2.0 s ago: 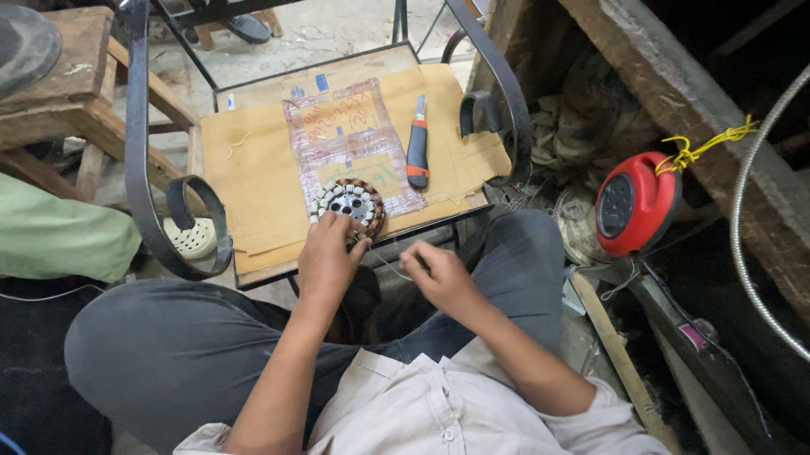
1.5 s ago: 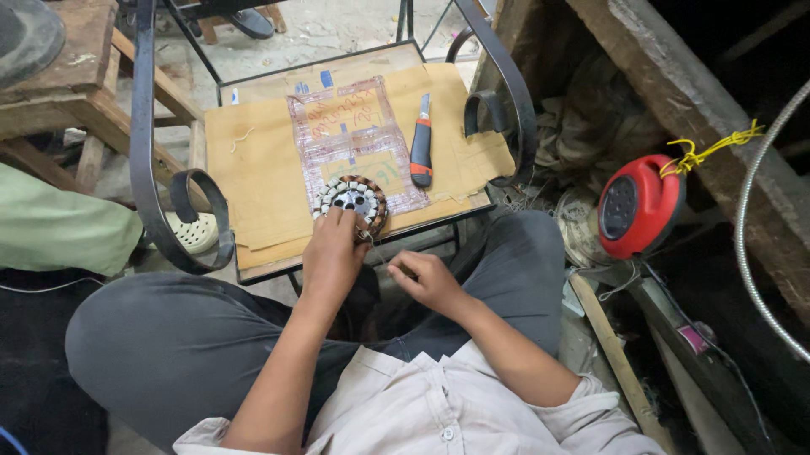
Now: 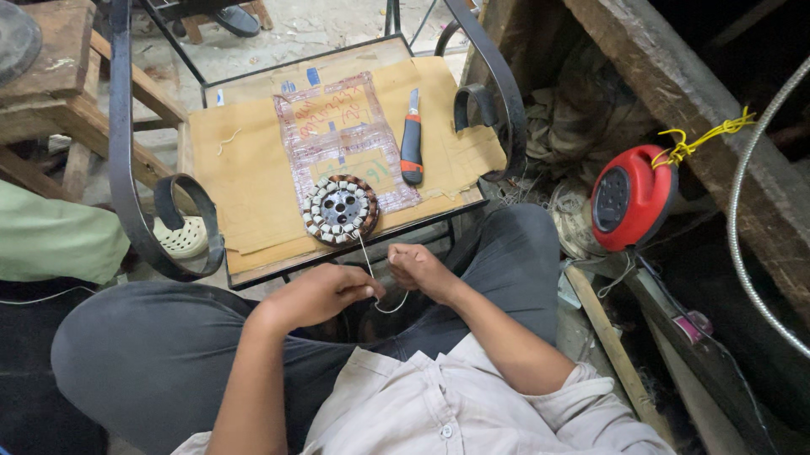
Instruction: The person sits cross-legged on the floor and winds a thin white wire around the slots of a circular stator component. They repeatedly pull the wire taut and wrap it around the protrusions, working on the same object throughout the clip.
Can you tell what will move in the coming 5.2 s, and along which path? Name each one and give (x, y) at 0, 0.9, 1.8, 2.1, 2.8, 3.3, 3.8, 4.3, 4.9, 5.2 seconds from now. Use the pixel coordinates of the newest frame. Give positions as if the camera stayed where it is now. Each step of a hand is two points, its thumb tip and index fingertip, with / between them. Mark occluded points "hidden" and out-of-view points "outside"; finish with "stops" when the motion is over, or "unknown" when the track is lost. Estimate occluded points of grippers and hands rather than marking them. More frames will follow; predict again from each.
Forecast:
thin white wire: (378, 301) (367, 294) (364, 291) (363, 292) (363, 293) (360, 289) (364, 291) (363, 293) (376, 265) (382, 251)
left hand: (367, 295)/(375, 293) (362, 299)/(360, 297) (361, 298)/(357, 297) (361, 299)/(357, 300) (361, 298)/(357, 300) (361, 298)/(357, 300) (361, 297)/(356, 298) (360, 297)/(356, 299) (379, 298)/(377, 294) (376, 288)/(380, 266)
right hand: (392, 257)/(398, 268) (372, 257)/(381, 261) (371, 256)/(379, 258) (365, 248)/(373, 250) (366, 241)/(372, 242) (371, 231)/(368, 218) (366, 224)/(357, 219) (366, 222)/(354, 218) (387, 191)/(385, 190) (474, 212)/(466, 208)

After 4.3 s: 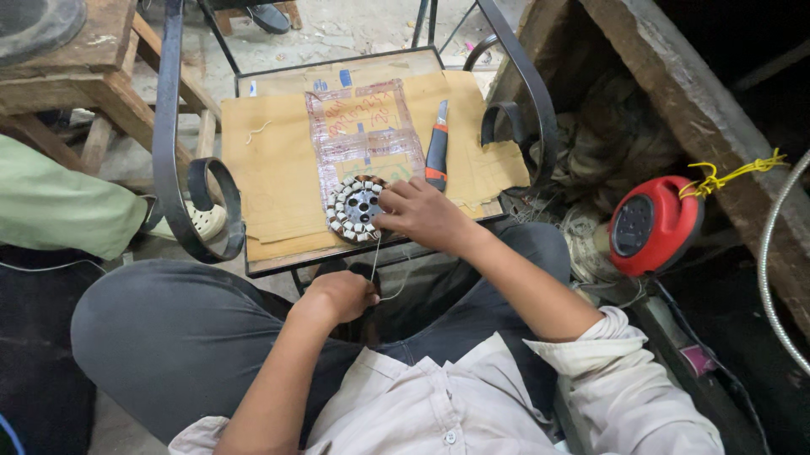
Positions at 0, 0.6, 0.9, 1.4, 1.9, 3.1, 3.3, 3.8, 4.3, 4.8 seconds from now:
thin white wire: (380, 296) (399, 269) (416, 255) (432, 291) (400, 279) (398, 261) (403, 261) (401, 263) (405, 277) (408, 272)
left hand: (375, 299)/(370, 301) (397, 302)/(394, 298) (395, 292)/(400, 270) (375, 241)/(378, 227) (406, 319)/(416, 319) (387, 244)/(378, 244) (383, 240)/(375, 239) (385, 248)/(378, 233) (380, 251)/(381, 230) (386, 260)/(391, 257)
right hand: (392, 225)/(380, 221) (419, 197)/(417, 195) (511, 226)/(504, 221) (587, 378)/(579, 373) (452, 231)/(453, 227) (410, 259)/(415, 256) (417, 257)/(421, 260) (415, 254)/(422, 266) (425, 251)/(430, 261) (421, 252)/(430, 262)

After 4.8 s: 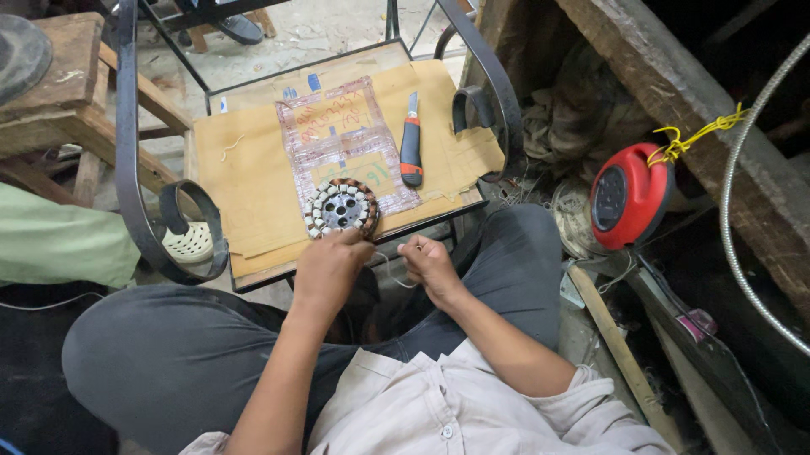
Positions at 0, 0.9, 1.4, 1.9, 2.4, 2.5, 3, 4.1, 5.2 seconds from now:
thin white wire: (390, 268) (385, 296) (383, 295) (376, 284) (376, 284) (376, 283) (375, 281) (383, 305) (379, 305)
left hand: (365, 259)/(370, 255) (378, 303)/(380, 301) (378, 303)/(380, 303) (375, 301)/(375, 306) (373, 302)/(376, 304) (373, 302)/(376, 304) (372, 302)/(376, 304) (373, 311)/(378, 307) (371, 312)/(372, 307)
right hand: (402, 247)/(413, 256) (388, 251)/(399, 262) (386, 248)/(395, 258) (372, 255)/(384, 257) (383, 249)/(397, 256) (384, 250)/(398, 257) (382, 256)/(396, 262) (388, 257)/(397, 263) (386, 249)/(393, 257)

